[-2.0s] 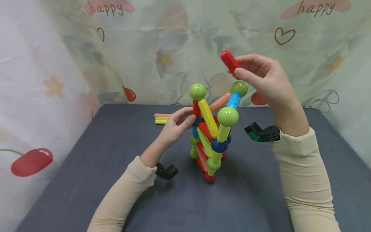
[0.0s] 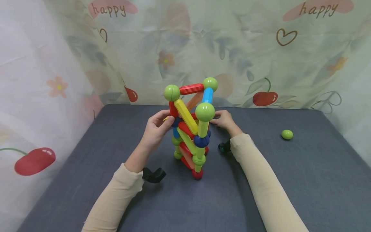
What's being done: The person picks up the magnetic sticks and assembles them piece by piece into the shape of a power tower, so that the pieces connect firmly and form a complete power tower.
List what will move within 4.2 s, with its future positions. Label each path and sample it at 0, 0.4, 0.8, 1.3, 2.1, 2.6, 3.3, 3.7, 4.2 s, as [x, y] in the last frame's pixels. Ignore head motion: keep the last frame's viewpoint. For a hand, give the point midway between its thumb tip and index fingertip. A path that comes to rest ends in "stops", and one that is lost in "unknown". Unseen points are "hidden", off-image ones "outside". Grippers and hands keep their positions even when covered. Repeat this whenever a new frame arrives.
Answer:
magnetic stick and ball tower: [192, 129] [192, 129] [192, 129] [210, 130] [213, 130] [213, 131] [219, 128] stops
short red magnetic stick: [192, 89] [192, 89] [192, 89] [203, 94] [209, 91] [209, 92] [215, 88] stops
short blue magnetic stick: [216, 113] [218, 110] [239, 76] [220, 92] [219, 105] [220, 106] [227, 101] stops
left hand: [175, 116] [175, 116] [176, 117] [193, 125] [195, 126] [196, 128] [202, 124] [178, 117] [163, 123]
right hand: [210, 119] [219, 110] [238, 80] [225, 96] [222, 110] [235, 111] [239, 115] [239, 122] [239, 124]

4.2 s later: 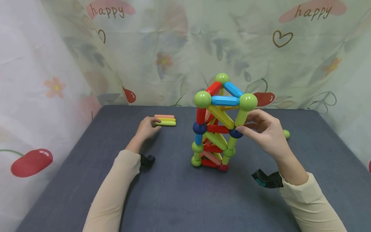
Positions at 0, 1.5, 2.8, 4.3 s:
short red magnetic stick: [214, 88] [214, 88] [202, 87] [201, 92]
long lime green magnetic stick: [166, 124] [210, 64] [212, 71] [213, 73]
long yellow magnetic stick: [166, 120] [166, 120] [166, 120] [169, 113]
left hand: [161, 124] [201, 87] [205, 98] [165, 116]
right hand: [238, 124] [237, 124] [233, 117] [233, 118]

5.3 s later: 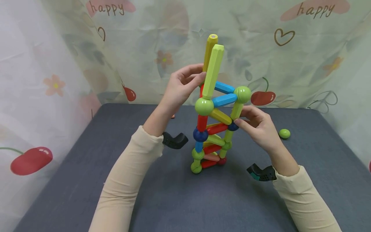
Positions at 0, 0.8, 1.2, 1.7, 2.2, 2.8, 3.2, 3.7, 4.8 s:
magnetic stick and ball tower: [215, 128] [216, 128] [216, 127] [216, 128] [207, 127] [195, 122] [196, 123] [197, 123] [202, 118]
short red magnetic stick: [202, 90] [202, 90] [202, 90] [202, 90] [203, 91] [185, 85] hidden hidden [198, 82]
short blue magnetic stick: [225, 100] [225, 100] [225, 100] [225, 100] [214, 101] [201, 96] [199, 95] [199, 95] [207, 93]
long lime green magnetic stick: [213, 72] [213, 72] [213, 72] [213, 72] [202, 70] [183, 61] [184, 63] [184, 63] [199, 61]
long yellow magnetic stick: [209, 54] [210, 55] [210, 55] [210, 55] [208, 42] [197, 51] [196, 52] [196, 52] [208, 52]
long salmon pink magnetic stick: [173, 117] [173, 117] [165, 116] [169, 110] [162, 59] [188, 57] [217, 65] [214, 67] [226, 63]
left hand: [205, 74] [166, 102] [162, 116] [165, 113] [165, 77] [194, 80] [216, 86] [209, 83] [184, 91]
right hand: [233, 117] [233, 117] [233, 116] [233, 117] [226, 121] [212, 119] [212, 119] [212, 119] [226, 85]

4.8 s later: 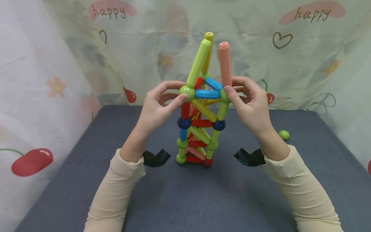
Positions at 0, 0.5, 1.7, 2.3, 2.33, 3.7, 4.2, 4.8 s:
magnetic stick and ball tower: [202, 119] [209, 116] [213, 115] stops
short red magnetic stick: [198, 83] [204, 83] [210, 82] stops
short blue magnetic stick: [208, 94] [213, 93] [219, 92] stops
long lime green magnetic stick: [199, 63] [204, 65] [211, 64] stops
long yellow magnetic stick: [208, 55] [212, 39] [219, 58] stops
green magnetic ball: [283, 135] [283, 135] [283, 135] [267, 102] [266, 97] [228, 29] stops
left hand: [185, 93] [191, 94] [198, 86] stops
right hand: [226, 86] [230, 84] [278, 120] [263, 100] [261, 95] [221, 31] [223, 36] [224, 37]

